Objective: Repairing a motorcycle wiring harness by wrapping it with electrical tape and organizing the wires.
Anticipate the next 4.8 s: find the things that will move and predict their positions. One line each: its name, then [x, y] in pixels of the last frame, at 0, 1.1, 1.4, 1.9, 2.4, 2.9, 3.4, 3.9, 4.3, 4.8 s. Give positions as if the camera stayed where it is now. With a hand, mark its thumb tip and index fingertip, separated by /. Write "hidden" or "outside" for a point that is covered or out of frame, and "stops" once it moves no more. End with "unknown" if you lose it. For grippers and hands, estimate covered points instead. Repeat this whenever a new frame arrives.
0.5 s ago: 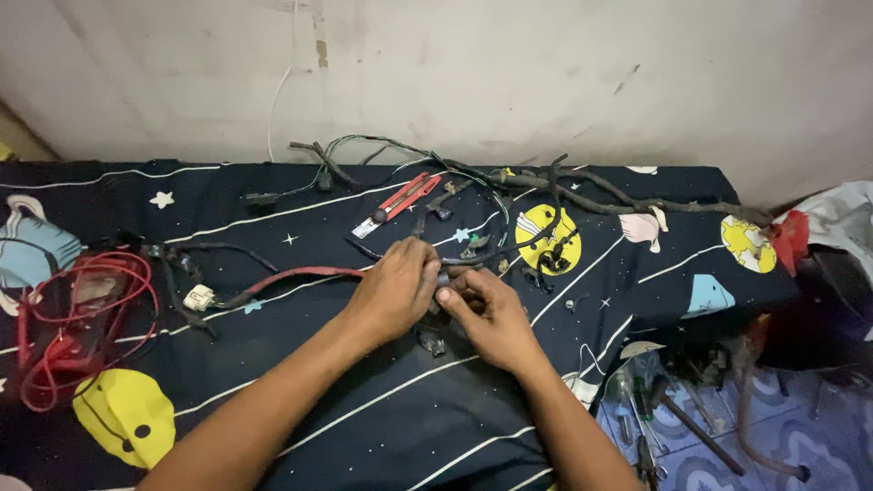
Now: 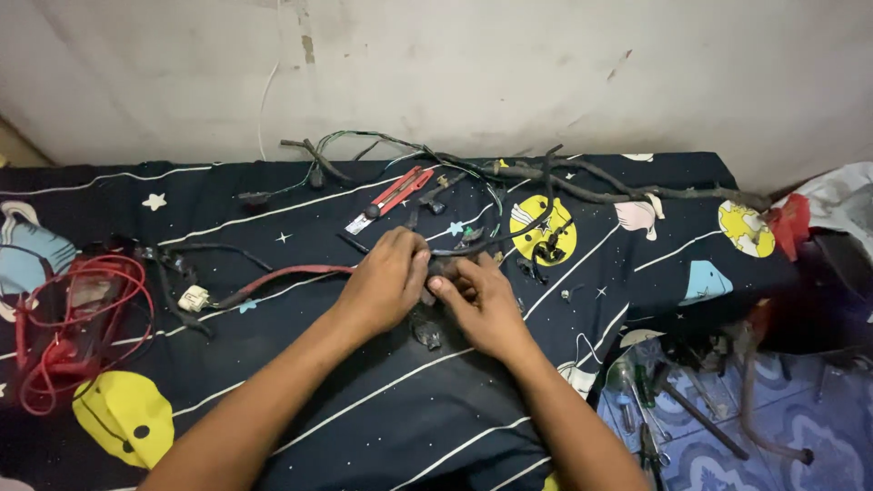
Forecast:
black electrical tape roll: [439, 271] [435, 236] [429, 233] [423, 236] [422, 236] [437, 256] [442, 276] [435, 277] [432, 272] [427, 270]
left hand: [425, 257]/[424, 255] [431, 257]/[423, 222] [425, 259]/[424, 200] [429, 270]/[432, 211] [433, 270]/[425, 205] [444, 292]/[448, 224] [442, 292]/[454, 249] [437, 309]/[449, 254] [431, 295]/[445, 245] [428, 295]/[444, 243]
right hand: [431, 283]/[442, 289] [448, 260]/[456, 236] [443, 261]/[444, 246] [440, 263]/[437, 255] [441, 264]/[441, 263] [451, 260]/[449, 264] [459, 255]/[456, 259] [455, 257]/[452, 260] [450, 259]/[447, 258] [455, 259]/[455, 239]

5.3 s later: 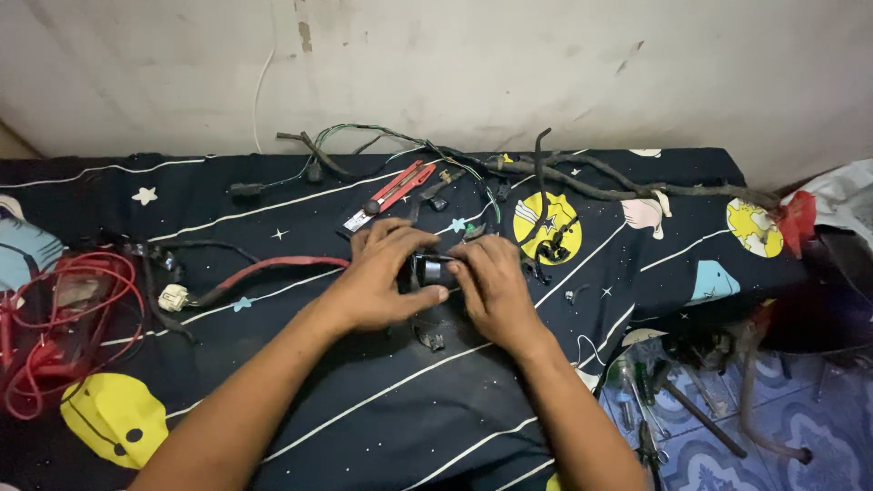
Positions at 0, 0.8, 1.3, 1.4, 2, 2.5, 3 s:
black electrical tape roll: [428, 271] [428, 251] [423, 256] [426, 255] [419, 248] [446, 236] [448, 248]
motorcycle wiring harness: [441, 256] [438, 270] [437, 274] [437, 273] [431, 272] [440, 263] [438, 264]
left hand: [439, 299]/[437, 245] [433, 296]/[433, 222] [428, 289]/[433, 232] [433, 281]/[434, 234] [436, 242]/[424, 220] [434, 261]/[435, 227] [426, 251]/[434, 229]
right hand: [450, 265]/[449, 257] [444, 273]/[440, 279] [443, 279]/[439, 275] [443, 280]/[438, 274] [434, 280]/[434, 283] [450, 265]/[454, 269] [455, 266]/[463, 258]

